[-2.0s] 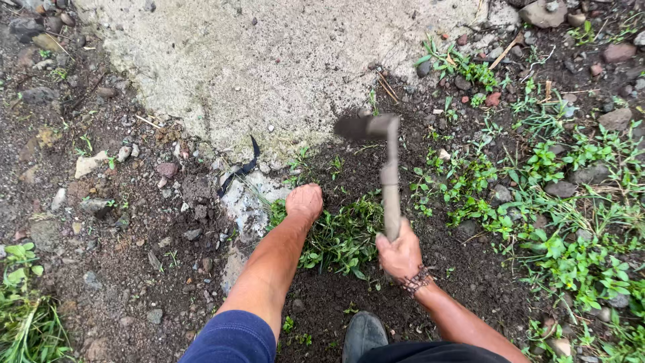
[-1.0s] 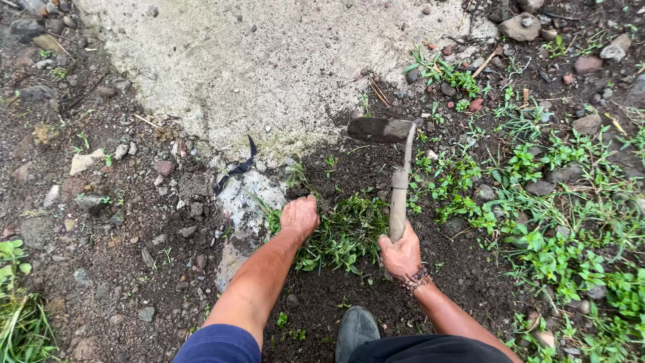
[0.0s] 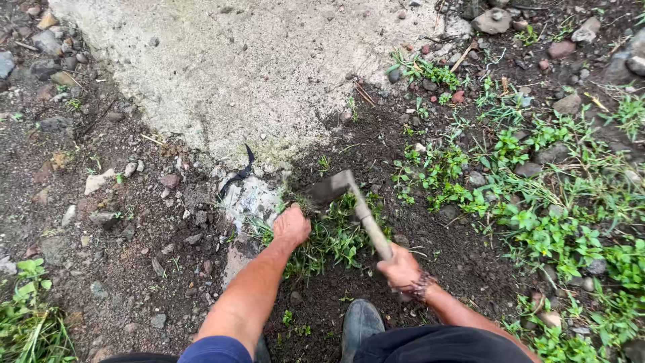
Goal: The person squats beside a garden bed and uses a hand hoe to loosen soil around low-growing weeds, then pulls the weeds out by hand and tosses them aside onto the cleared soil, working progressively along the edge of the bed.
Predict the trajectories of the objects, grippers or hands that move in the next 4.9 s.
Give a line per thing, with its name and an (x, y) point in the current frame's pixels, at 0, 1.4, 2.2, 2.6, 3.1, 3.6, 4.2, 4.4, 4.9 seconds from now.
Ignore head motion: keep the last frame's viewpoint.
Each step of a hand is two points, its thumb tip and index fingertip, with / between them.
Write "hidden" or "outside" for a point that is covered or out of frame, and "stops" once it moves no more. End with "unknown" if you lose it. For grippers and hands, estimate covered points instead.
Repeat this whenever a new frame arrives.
hand hoe with wooden handle: (362, 209) (376, 230) (457, 190) (400, 222) (400, 232) (400, 237) (457, 203) (386, 228) (407, 250)
large bunch of weeds and grass: (328, 237) (330, 238) (336, 220) (339, 227) (336, 232) (335, 243) stops
left hand: (303, 219)/(295, 214) (320, 199)/(303, 201) (322, 225)/(313, 210) (323, 232)/(316, 209) (317, 246)/(316, 224) (331, 266)/(353, 248) (340, 233)/(338, 225) stops
right hand: (378, 263)/(381, 249) (382, 287)/(385, 268) (419, 247)/(426, 244) (399, 279)/(405, 268) (400, 291)/(404, 280) (393, 297)/(397, 290) (414, 260)/(422, 258) (389, 274)/(394, 266) (400, 306)/(405, 292)

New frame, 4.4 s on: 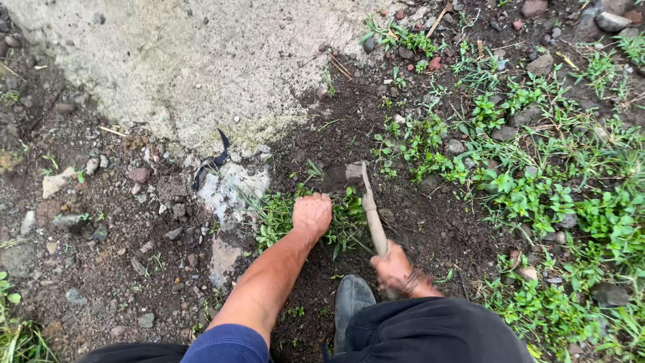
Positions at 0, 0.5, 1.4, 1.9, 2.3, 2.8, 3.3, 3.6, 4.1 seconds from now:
hand hoe with wooden handle: (369, 203) (391, 222) (380, 220) (448, 183) (442, 211) (426, 210) (398, 225) (452, 209) (392, 219)
large bunch of weeds and grass: (317, 220) (320, 223) (324, 226) (294, 208) (314, 226) (332, 221) (322, 231) (319, 231) (316, 229)
left hand: (322, 207)/(320, 204) (322, 209)/(321, 206) (321, 219)/(321, 216) (283, 197)/(285, 184) (330, 238)/(344, 226) (342, 225)/(345, 222) (334, 243)/(342, 228) (336, 240)/(344, 228) (338, 232)/(343, 227)
right hand: (375, 247)/(380, 240) (388, 277)/(392, 263) (390, 270)/(391, 257) (415, 239)/(422, 237) (409, 262)/(415, 261) (401, 262)/(407, 261) (410, 279)/(416, 263) (414, 263)/(420, 252) (412, 276)/(417, 261)

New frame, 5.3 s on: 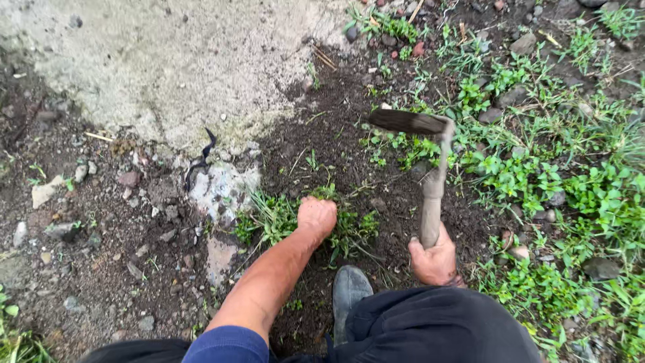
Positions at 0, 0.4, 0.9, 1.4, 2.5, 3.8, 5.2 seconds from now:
hand hoe with wooden handle: (434, 182) (414, 187) (404, 184) (411, 187) (392, 184) (400, 202) (464, 234)
large bunch of weeds and grass: (307, 222) (303, 213) (263, 234) (279, 229) hidden hidden hidden
left hand: (327, 211)/(325, 211) (292, 211)/(293, 202) (257, 234)/(256, 228) (266, 232)/(261, 207) (282, 210)/(282, 202) (313, 174)/(297, 169) (204, 195)/(196, 174)
right hand: (411, 244)/(417, 230) (416, 251)/(420, 238) (394, 244)/(401, 239) (396, 242)/(404, 240) (382, 239)/(390, 233) (388, 255)/(395, 248) (432, 279)/(443, 267)

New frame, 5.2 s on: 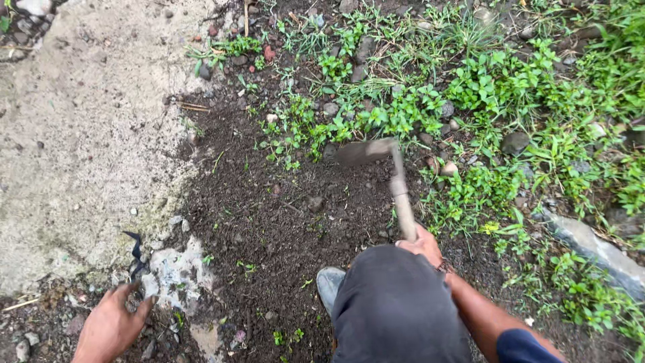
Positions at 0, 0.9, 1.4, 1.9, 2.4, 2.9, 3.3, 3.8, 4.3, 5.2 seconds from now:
hand hoe with wooden handle: (398, 185) (463, 153) (479, 149) (469, 198) (459, 208) (406, 162) (455, 150) (423, 150) (433, 158) (454, 172)
small clump of leafy weeds: hidden (432, 104) (432, 104) (432, 104) (432, 104) (432, 104) (432, 104) (420, 107) (370, 145) (381, 158)
left hand: (154, 297)/(135, 283) (295, 171)/(287, 149) (371, 181)/(382, 176) (389, 143)/(387, 138) (375, 139)/(371, 141) (376, 137)/(367, 141) (385, 137)/(386, 123) (377, 129)/(370, 124) (344, 184)/(343, 178) (358, 187)/(363, 179)
right hand: (395, 238)/(400, 222) (491, 202)/(503, 191) (490, 198)/(504, 197) (440, 243)/(447, 246) (427, 250)/(433, 252) (390, 210)/(402, 209) (418, 189)/(431, 189) (400, 196)/(412, 194) (404, 207)/(415, 202) (414, 213)/(423, 211)

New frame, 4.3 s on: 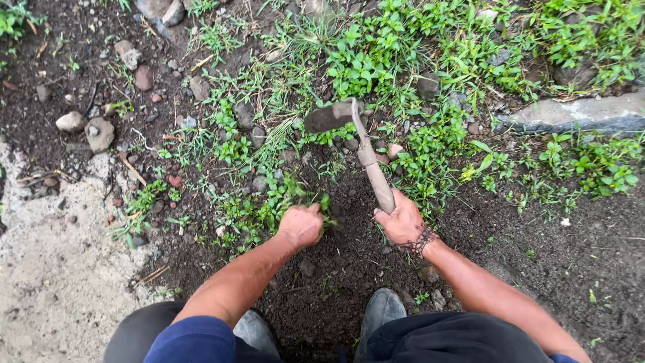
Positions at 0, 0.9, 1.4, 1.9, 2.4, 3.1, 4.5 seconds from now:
hand hoe with wooden handle: (366, 152) (393, 148) (418, 160) (396, 170) (390, 172) (351, 170) (350, 177)
small clump of leafy weeds: (302, 199) (318, 206) (317, 172) (323, 184) (280, 181) (285, 191) (269, 211)
left hand: (318, 225)/(314, 219) (329, 221)/(329, 209) (326, 175)/(324, 174) (321, 189)/(321, 182) (289, 187)/(288, 178) (287, 200)/(288, 184) (288, 219)/(269, 211)
right hand: (376, 212)/(383, 198) (389, 209)/(395, 200) (406, 219)/(415, 213) (394, 229)/(401, 220) (391, 231)/(399, 223) (365, 230)/(369, 217) (384, 236)/(388, 223)

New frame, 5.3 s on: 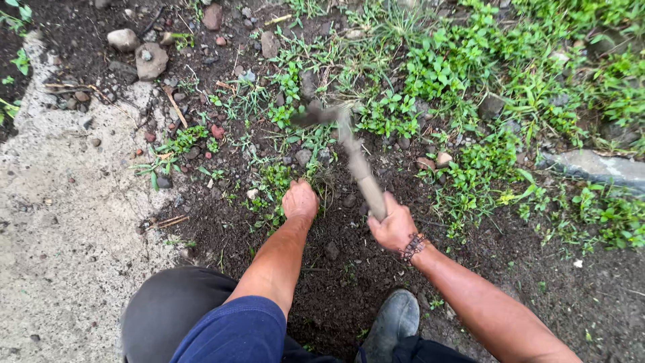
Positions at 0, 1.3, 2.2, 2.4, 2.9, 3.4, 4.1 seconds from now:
hand hoe with wooden handle: (357, 161) (369, 170) (343, 187) (360, 153) (390, 133) (384, 149) (400, 144)
small clump of leafy weeds: (310, 182) (317, 195) (310, 199) (310, 202) (316, 206) (322, 212) (331, 194)
left hand: (305, 190)/(302, 186) (303, 203)/(302, 189) (289, 208)/(289, 201) (288, 216)/(289, 208) (312, 221)/(315, 201) (307, 212)/(304, 215) (324, 199)/(323, 188)
right hand: (374, 218)/(377, 207) (392, 229)/(397, 217) (364, 241)/(368, 229) (365, 217)/(374, 207) (394, 203)/(400, 192) (389, 212)/(394, 201) (398, 207)/(405, 196)

